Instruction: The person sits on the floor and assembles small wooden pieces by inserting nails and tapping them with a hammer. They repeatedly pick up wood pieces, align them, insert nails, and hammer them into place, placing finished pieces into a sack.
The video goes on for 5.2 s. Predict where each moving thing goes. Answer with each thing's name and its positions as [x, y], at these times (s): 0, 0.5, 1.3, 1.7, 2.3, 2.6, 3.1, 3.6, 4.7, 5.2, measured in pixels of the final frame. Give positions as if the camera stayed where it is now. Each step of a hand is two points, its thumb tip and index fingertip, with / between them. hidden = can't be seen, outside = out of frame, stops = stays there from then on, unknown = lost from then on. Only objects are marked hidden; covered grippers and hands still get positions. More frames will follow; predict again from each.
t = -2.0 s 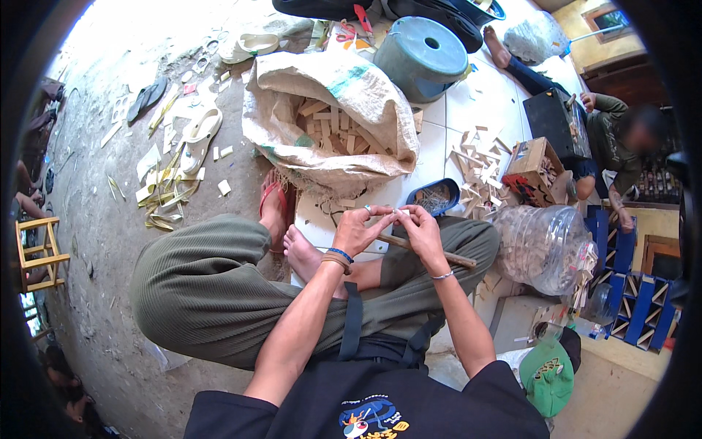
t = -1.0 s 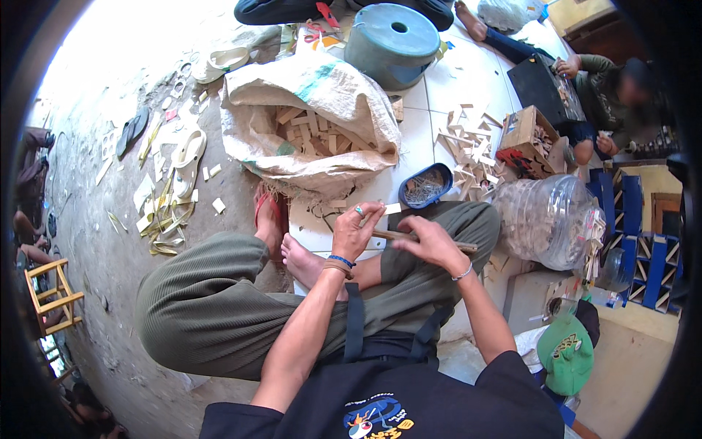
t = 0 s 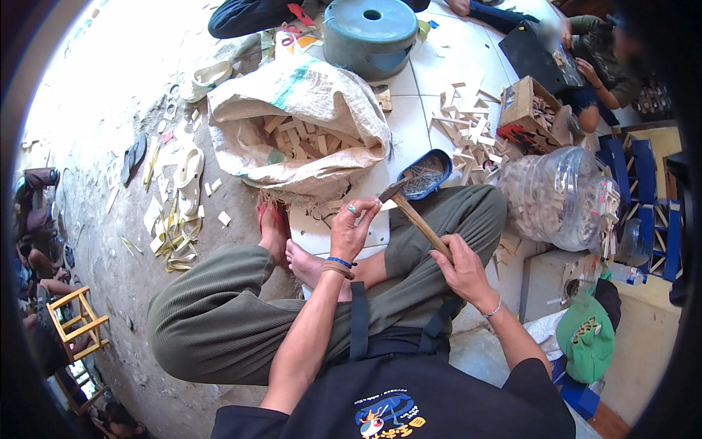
right hand: [435, 254]/[441, 240] [432, 252]/[432, 222] [432, 253]/[428, 223] [432, 252]/[431, 223] [432, 253]/[430, 225] [429, 248]/[427, 218] [429, 252]/[430, 221] [431, 260]/[429, 233] stops

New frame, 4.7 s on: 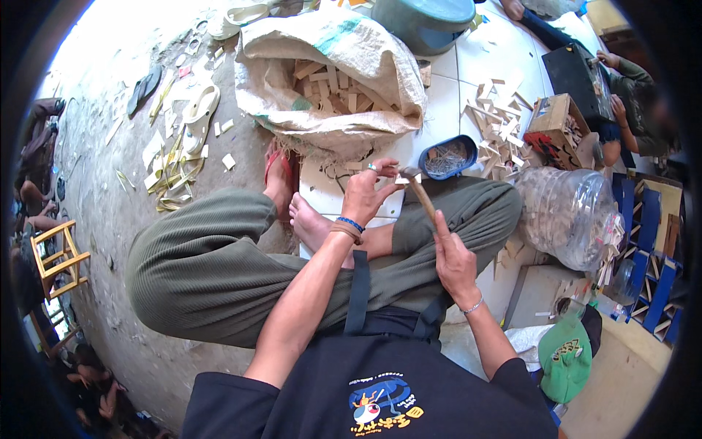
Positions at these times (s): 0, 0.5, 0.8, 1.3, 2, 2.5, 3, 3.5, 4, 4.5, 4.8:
wooden-handled hammer: [429, 209] [426, 211] [468, 217] [466, 270] [519, 287] stops
nailed wooden slat assembly: [404, 179] [408, 178] [407, 175] [433, 166] [450, 256] [453, 252] [453, 253] [447, 253] [444, 252] [438, 230] [400, 191]
left hand: [400, 185]/[395, 160] [401, 185]/[395, 162] [401, 183]/[397, 166] [421, 186]/[423, 153] [427, 269]/[454, 235] [430, 266]/[457, 233] [432, 266]/[459, 235] [426, 266]/[451, 236] [421, 261]/[451, 234] [418, 236]/[431, 201] [383, 191]/[388, 163]
right hand: [440, 240]/[440, 211] [441, 241]/[440, 212] [466, 240]/[473, 230] [461, 278]/[472, 263] [478, 233]/[447, 235] [480, 226]/[453, 236] [480, 227]/[452, 238] [475, 225]/[450, 238] [473, 225]/[449, 240] [478, 215]/[436, 217] [506, 207]/[464, 190]

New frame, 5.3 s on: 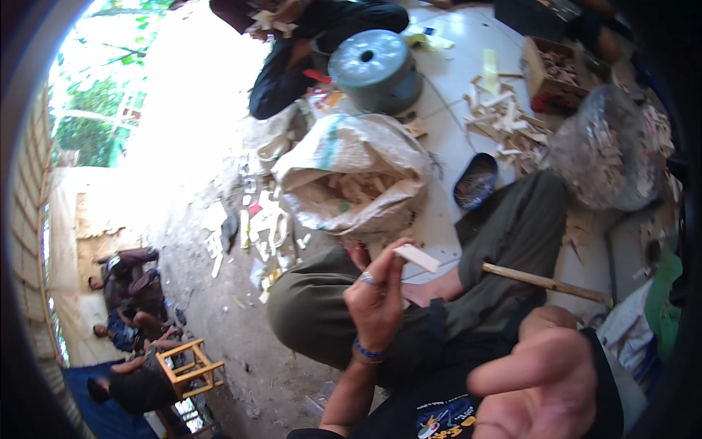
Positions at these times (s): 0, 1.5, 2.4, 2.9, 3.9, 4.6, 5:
left hand: [398, 260]/[398, 241] [496, 284]/[489, 263] [508, 281]/[502, 265] [514, 288]/[509, 269] [508, 286]/[504, 269] [503, 284]/[499, 269] [458, 263]/[445, 246]
right hand: outside [521, 145]/[523, 138] [367, 195]/[366, 193] [398, 157]/[393, 136] [403, 177]/[403, 164] [392, 172]/[391, 164] [401, 158]/[396, 160]

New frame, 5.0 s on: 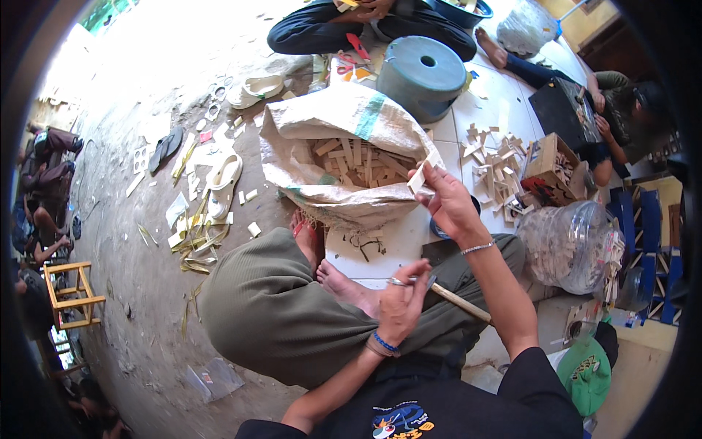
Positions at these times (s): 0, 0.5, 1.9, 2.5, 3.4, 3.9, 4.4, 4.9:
small wooden slat: [419, 178] [394, 254] [431, 274] [433, 274] [431, 274] [431, 276] [380, 254] [383, 245]
small wooden slat: hidden hidden hidden hidden hidden [381, 158] [396, 223] [407, 232]
left hand: [429, 282]/[423, 262] [408, 263]/[396, 241] [438, 279]/[436, 261] [439, 280]/[438, 263] [435, 282]/[435, 265] [435, 282]/[435, 265] [386, 257]/[377, 244] [389, 247]/[381, 234]
right hand: [428, 166]/[416, 164] [399, 239]/[386, 250] [375, 180]/[365, 168] [387, 202]/[378, 178] [390, 192]/[389, 184] [381, 167]/[384, 167] [402, 228]/[399, 233] [406, 238]/[409, 221]

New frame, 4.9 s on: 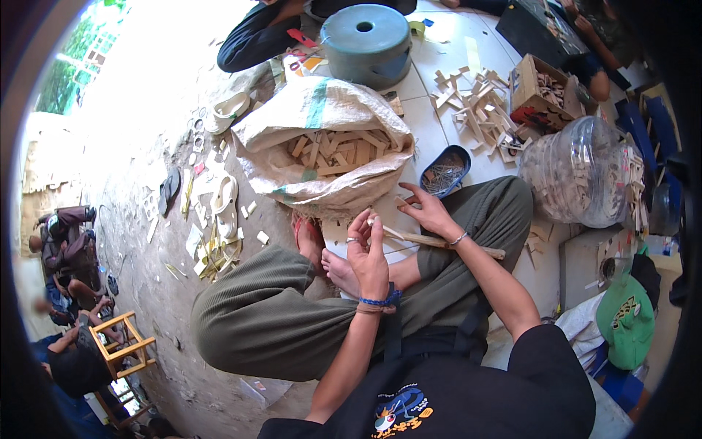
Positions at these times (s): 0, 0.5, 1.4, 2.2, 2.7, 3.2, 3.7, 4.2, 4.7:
small wooden slat: [371, 222] [397, 210] [417, 218] [420, 220] stops
small wooden slat: [403, 201] [414, 198] [432, 215] [433, 216] stops
small metal nail: hidden hidden hidden hidden hidden hidden hidden [446, 175] [434, 212]
left hand: [376, 222]/[368, 212] [405, 213]/[397, 200] [429, 222]/[424, 210] [429, 223]/[426, 210] [434, 229]/[426, 205] [430, 222]/[429, 210] stops
right hand: [401, 207]/[402, 189] [420, 200]/[413, 196] [439, 217]/[435, 214] [440, 217]/[436, 215] [439, 217]/[437, 214] [438, 219]/[435, 216] [451, 185]/[455, 181] [451, 180]/[449, 171] [441, 213]/[442, 207]

